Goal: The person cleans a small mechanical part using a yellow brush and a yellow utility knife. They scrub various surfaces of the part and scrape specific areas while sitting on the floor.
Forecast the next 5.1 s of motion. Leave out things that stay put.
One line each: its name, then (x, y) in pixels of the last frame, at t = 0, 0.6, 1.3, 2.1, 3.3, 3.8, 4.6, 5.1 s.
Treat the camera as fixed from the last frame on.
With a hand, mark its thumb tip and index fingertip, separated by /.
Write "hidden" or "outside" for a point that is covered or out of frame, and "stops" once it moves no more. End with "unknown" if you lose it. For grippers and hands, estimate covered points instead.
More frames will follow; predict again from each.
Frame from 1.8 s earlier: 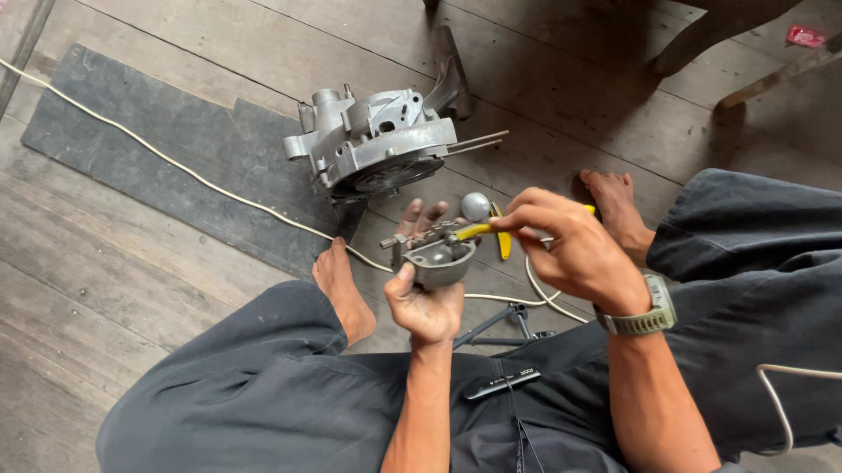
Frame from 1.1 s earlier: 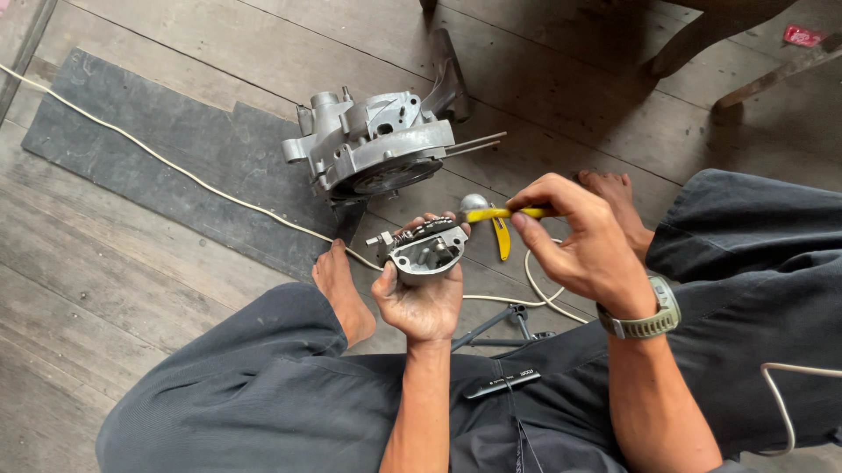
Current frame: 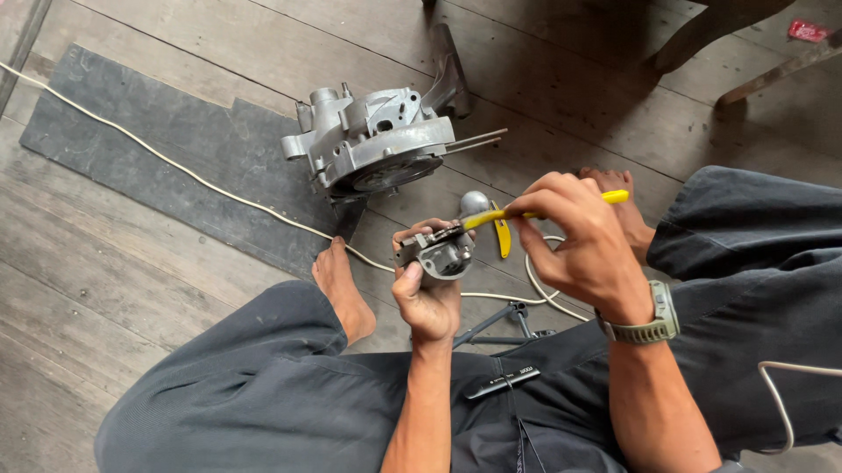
yellow brush: (543, 210) (531, 214) (510, 233) (505, 232) (519, 225) (551, 211) (539, 219) (536, 216)
left hand: (412, 266)/(425, 236) (402, 240)/(422, 212) (420, 240)/(429, 226) (415, 238)/(419, 226) (417, 244)/(430, 236) (418, 245)/(432, 237) (418, 240)/(430, 230) (416, 236)/(436, 228)
right hand: (516, 218)/(510, 217) (511, 215)/(499, 214) (502, 231)/(493, 235) (501, 234)/(497, 243) (495, 234)/(493, 229) (518, 219)/(522, 221) (509, 220)/(504, 218) (504, 217)/(501, 215)

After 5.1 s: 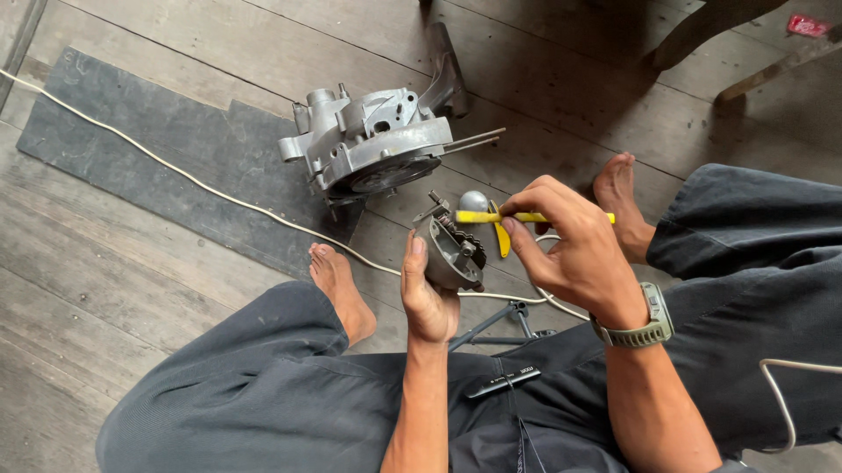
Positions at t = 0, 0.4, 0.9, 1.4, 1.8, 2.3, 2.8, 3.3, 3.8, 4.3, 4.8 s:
small grey metal gear selector part: (449, 250) (453, 252) (451, 254) (451, 255) (447, 256) (450, 255) (462, 255) stops
yellow brush: (534, 217) (544, 212) (536, 223) (539, 219) (536, 222) (536, 219) (553, 224) (564, 224) stops
left hand: (415, 237)/(435, 229) (411, 235)/(454, 235) (405, 234)/(458, 235) (404, 231)/(457, 236) (398, 229)/(454, 237) (401, 231)/(460, 238) (416, 226)/(473, 236) (421, 224)/(482, 235) (421, 223)/(480, 235) (424, 222)/(479, 236) (423, 223)/(470, 244)
right hand: (503, 218)/(500, 217) (512, 220)/(511, 212) (511, 231)/(505, 223) (513, 230)/(507, 224) (508, 229)/(505, 228) (507, 229)/(503, 223) (525, 234)/(519, 226) (531, 234)/(527, 226) stops

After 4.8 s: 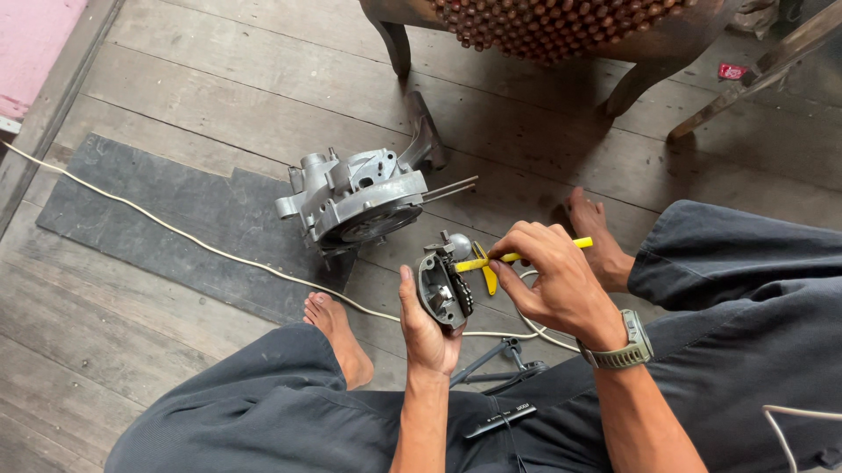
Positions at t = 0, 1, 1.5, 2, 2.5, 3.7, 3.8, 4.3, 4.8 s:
small grey metal gear selector part: (443, 289) (435, 289) (430, 284) (429, 277) (410, 272) (397, 280) (403, 280) stops
yellow brush: (522, 255) (528, 248) (513, 263) (501, 278) (521, 264) (504, 250) (491, 259) (496, 250) (487, 258)
left hand: (401, 263)/(445, 279) (390, 267)/(443, 266) (384, 266)/(433, 260) (418, 269)/(423, 265) (399, 272)/(392, 252) (376, 288)/(378, 254) (380, 289)/(381, 255) (385, 293)/(380, 258) (392, 293)/(386, 260)
right hand: (494, 266)/(489, 264) (517, 249)/(509, 246) (486, 268)/(478, 267) (481, 281)/(476, 276) (488, 266)/(487, 261) (488, 254)/(482, 251) (470, 266)/(464, 263) (476, 260)/(472, 256) (469, 267)/(463, 267)

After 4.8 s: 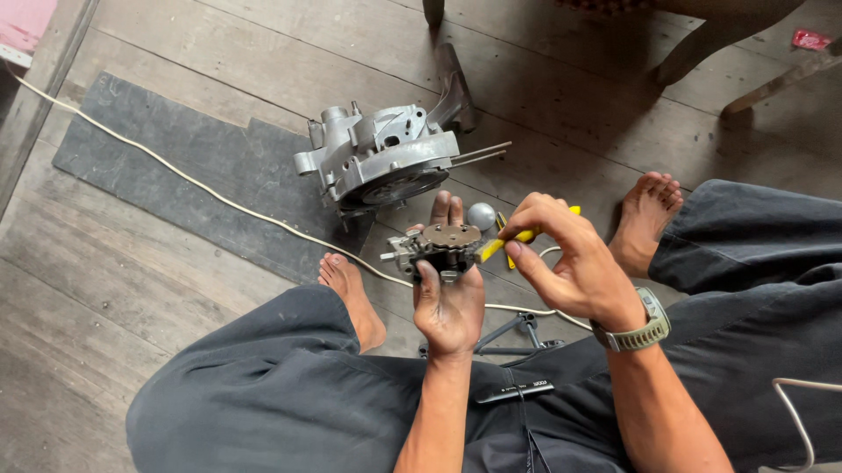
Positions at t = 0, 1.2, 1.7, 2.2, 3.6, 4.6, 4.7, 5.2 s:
small grey metal gear selector part: (439, 250) (432, 248) (442, 246) (436, 249) (440, 249) (446, 249) (451, 247) (459, 249)
yellow brush: (529, 233) (541, 217) (542, 224) (560, 217) (554, 224) (546, 225) (533, 230) (533, 233)
left hand: (421, 262)/(416, 226) (416, 258)/(411, 224) (426, 262)/(411, 233) (482, 259)/(402, 234) (441, 255)/(411, 233) (409, 265)/(414, 234) stops
right hand: (507, 241)/(501, 240) (524, 220)/(517, 217) (507, 237)/(504, 233) (526, 222)/(523, 220) (523, 231)/(518, 229) (510, 238)/(508, 232) (499, 243)/(496, 241) (505, 244)/(501, 244)

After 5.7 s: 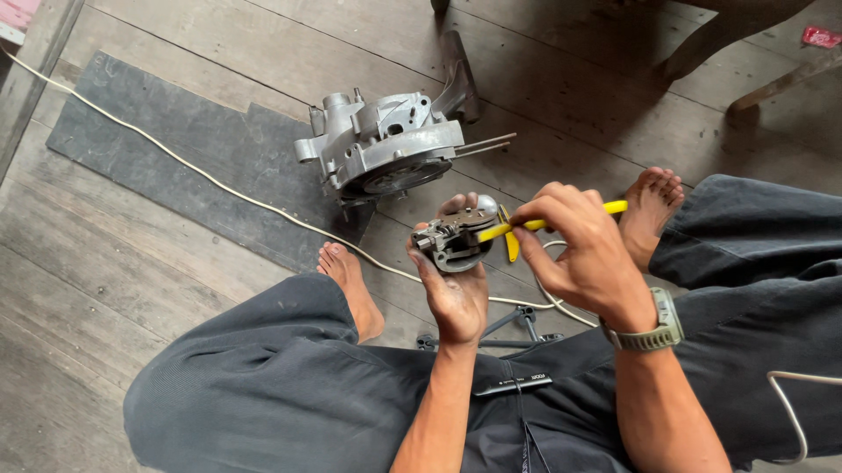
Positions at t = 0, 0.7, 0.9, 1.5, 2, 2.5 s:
yellow brush: (551, 221) (543, 222) (556, 217) (556, 217) (536, 231) (552, 218)
left hand: (411, 256)/(423, 225) (401, 256)/(413, 224) (402, 257)/(415, 225) (394, 257)/(407, 225) (402, 253)/(421, 216) (451, 247)/(428, 216)
right hand: (516, 234)/(513, 226) (510, 233)/(506, 227) (517, 229)/(514, 223) (523, 228)/(518, 224) (504, 246)/(500, 242) (528, 222)/(522, 221)

